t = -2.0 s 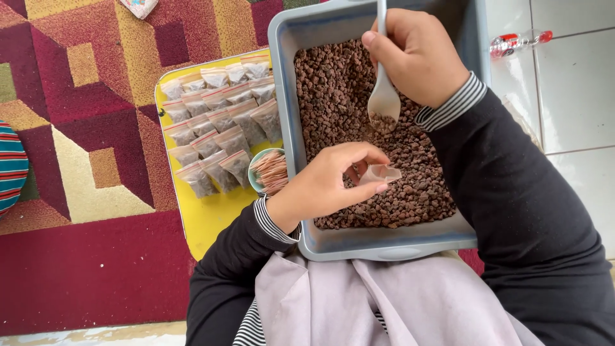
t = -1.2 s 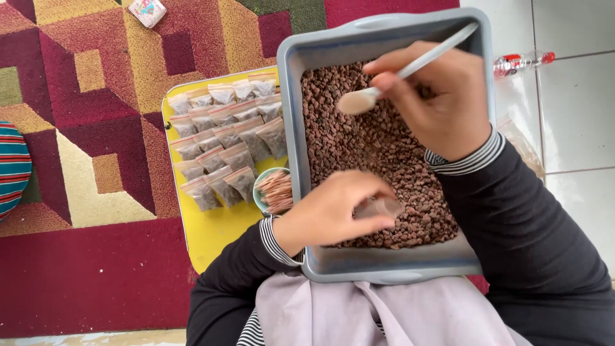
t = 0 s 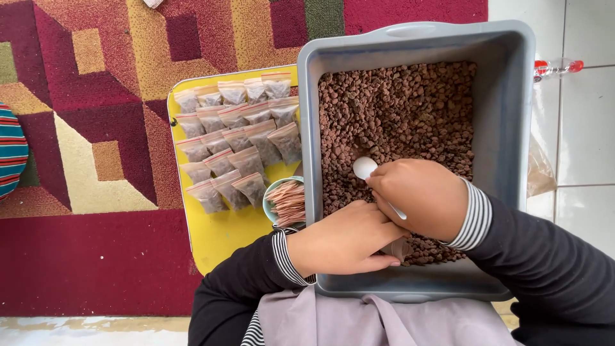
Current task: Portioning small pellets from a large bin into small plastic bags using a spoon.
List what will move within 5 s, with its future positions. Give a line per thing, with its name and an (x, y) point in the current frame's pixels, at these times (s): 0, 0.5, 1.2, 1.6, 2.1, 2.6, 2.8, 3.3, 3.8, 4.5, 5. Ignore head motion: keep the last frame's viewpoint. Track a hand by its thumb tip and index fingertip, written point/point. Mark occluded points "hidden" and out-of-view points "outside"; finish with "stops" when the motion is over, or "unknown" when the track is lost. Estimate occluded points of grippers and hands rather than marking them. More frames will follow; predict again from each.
white plastic spoon: (379, 186) (370, 141) (385, 194) (402, 115) (386, 135) (402, 124) (420, 114) (454, 137) (412, 197) (479, 197) (438, 97)
small clear zip bag: (396, 249) (394, 247) (393, 248) (398, 196) (393, 205) (400, 224) (408, 247) (405, 215) (398, 217) (407, 219) (399, 202)
left hand: (400, 264)/(396, 239) (398, 258)/(392, 234) (394, 260)/(392, 238) (400, 216)/(407, 174) (392, 205)/(401, 181) (403, 232)/(408, 207) (409, 262)/(414, 233) (409, 231)/(409, 179) (400, 210)/(402, 189) (408, 215)/(416, 205) (399, 215)/(409, 190)
right hand: (379, 194)/(379, 190) (373, 145)/(356, 124) (384, 198)/(379, 193) (389, 133)/(395, 123) (385, 152)/(388, 144) (389, 123)/(390, 128) (408, 100)/(405, 105) (429, 135)/(420, 136) (394, 195)/(376, 196) (455, 194)/(421, 184) (413, 99)/(406, 92)

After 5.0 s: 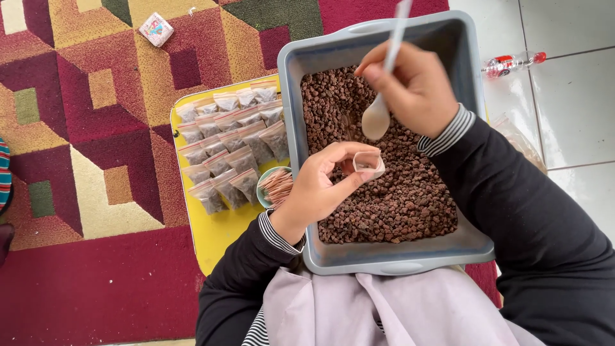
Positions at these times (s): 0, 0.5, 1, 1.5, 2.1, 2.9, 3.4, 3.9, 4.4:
white plastic spoon: (388, 69) (352, 122) (348, 132) (352, 131) (360, 103) (393, 110) (389, 81) (370, 138) (368, 151)
small clear zip bag: (368, 165) (371, 175) (360, 177) (369, 189) (372, 208) (371, 181) (372, 182) (372, 179) (365, 171)
left hand: (369, 177)/(376, 153) (377, 186)/(380, 164) (373, 185)/(361, 171) (377, 197)/(375, 183) (371, 219)/(381, 202) (376, 194)/(367, 173) (378, 197)/(378, 181) (381, 188)/(383, 168) (377, 180)/(371, 143)
right hand: (368, 73)/(362, 69) (344, 131)/(353, 131) (344, 137)/(357, 140) (342, 129)/(350, 138) (345, 95)/(341, 101) (373, 110)/(361, 110) (373, 68)/(368, 66) (362, 137)/(377, 144) (359, 147)/(375, 158)

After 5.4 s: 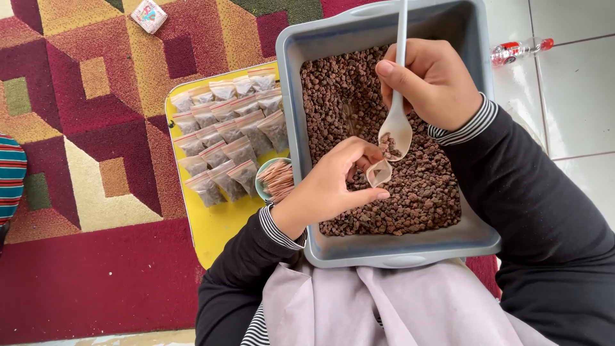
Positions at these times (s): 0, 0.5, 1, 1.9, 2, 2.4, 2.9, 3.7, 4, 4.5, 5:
white plastic spoon: (399, 82) (401, 93) (417, 110) (377, 147) (378, 143) (380, 135) (384, 138) (371, 102) (373, 104) (369, 118) (365, 127)
small clear zip bag: (379, 173) (379, 175) (377, 173) (362, 151) (364, 151) (376, 139) (366, 142) (355, 154) (358, 159) (369, 158) (373, 159)
left hand: (385, 198)/(381, 163) (389, 196)/(373, 168) (387, 192)/(376, 165) (352, 141)/(346, 109) (358, 144)/(338, 108) (369, 152)/(364, 136) (367, 151)/(368, 142) (368, 164)/(363, 138) (377, 170)/(370, 150) (386, 177)/(383, 145) (388, 182)/(387, 141)
right hand: (382, 69)/(384, 83) (384, 84)/(380, 101) (389, 113)/(382, 121) (362, 173)/(385, 170) (361, 168)/(382, 169) (367, 154)/(382, 165) (366, 156)/(382, 164) (370, 113)/(378, 111) (371, 115)/(379, 113) (369, 116)/(374, 120) (366, 129)/(371, 134)

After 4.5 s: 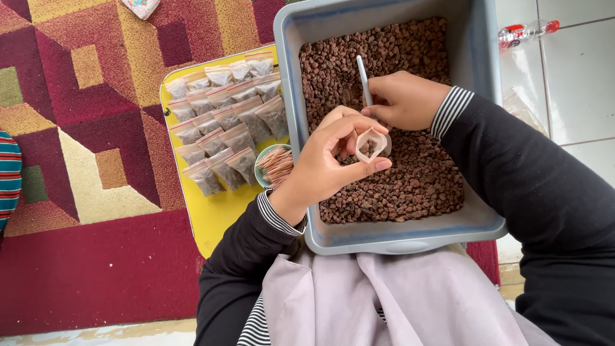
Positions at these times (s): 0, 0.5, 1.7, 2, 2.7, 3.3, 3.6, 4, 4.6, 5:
white plastic spoon: (370, 104) (367, 113) (412, 66) (427, 73) (409, 56) (359, 107) (358, 110) (357, 122) (365, 111) (397, 70)
small clear zip bag: (371, 145) (375, 146) (379, 170) (382, 165) (380, 164) (372, 155) (373, 157) (377, 161) (378, 175) (378, 178)
left hand: (388, 164)/(385, 131) (391, 169)/(390, 126) (387, 195)/(388, 169) (391, 188)/(385, 163) (391, 183)/(391, 161) (385, 171)/(382, 153) (386, 170)/(383, 154) (388, 175)/(389, 161) (391, 193)/(390, 175) (388, 200)/(389, 177)
right hand: (370, 102)/(376, 106) (367, 115)/(373, 121) (406, 53)/(403, 51) (412, 73)/(412, 70) (396, 58)/(396, 43) (358, 118)/(363, 115) (356, 118)/(363, 117) (356, 131)/(366, 132) (360, 113)/(365, 114) (387, 64)/(385, 64)

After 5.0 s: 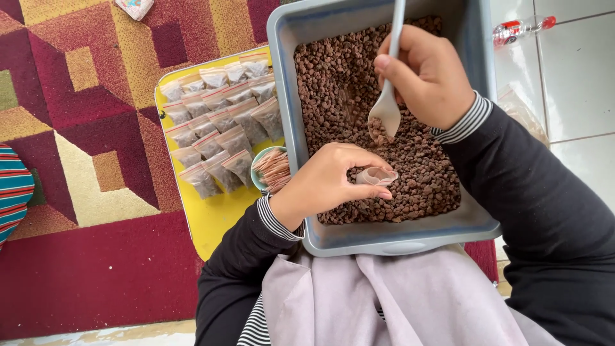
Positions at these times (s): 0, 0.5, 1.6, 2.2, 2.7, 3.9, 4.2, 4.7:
white plastic spoon: (392, 69) (415, 75) (389, 76) (391, 129) (388, 129) (384, 123) (389, 113) (382, 118)
small clear zip bag: (376, 178) (375, 162) (371, 162) (354, 135) (360, 126) (369, 120) (366, 117) (359, 121)
left hand: (386, 199)/(386, 176) (383, 184)/(373, 154) (378, 162)/(357, 98) (352, 125)/(347, 76) (379, 156)/(366, 119) (369, 139)/(369, 122) (364, 135)/(365, 129) (360, 133)/(362, 120)
right hand: (382, 63)/(380, 63) (399, 81)/(396, 80) (379, 86)/(379, 84) (366, 137)/(378, 147) (368, 148)/(396, 154) (364, 149)/(385, 150) (361, 153)/(388, 147) (357, 155)/(352, 125)

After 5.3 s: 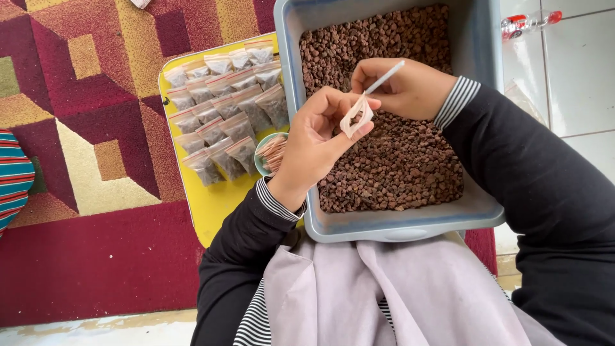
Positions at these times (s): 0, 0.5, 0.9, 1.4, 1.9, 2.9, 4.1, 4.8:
white plastic spoon: (370, 89) (364, 70) (368, 73) (373, 72) (410, 43) (483, 63) (360, 103) (415, 47)
small clear zip bag: (357, 117) (361, 104) (359, 114) (361, 123) (383, 148) (380, 132) (369, 115) (378, 120)
left hand: (368, 130)/(347, 121) (367, 129)/(361, 85) (370, 134)/(358, 100) (372, 142)/(360, 111) (388, 167)/(384, 146) (386, 149)/(386, 125) (374, 130)/(369, 101) (377, 138)/(370, 106)
right hand: (367, 105)/(358, 97) (368, 80)/(360, 79) (363, 86)/(363, 86) (367, 74)/(368, 80) (414, 12)/(409, 14) (487, 51)/(477, 33) (366, 117)/(368, 113) (423, 12)/(407, 29)

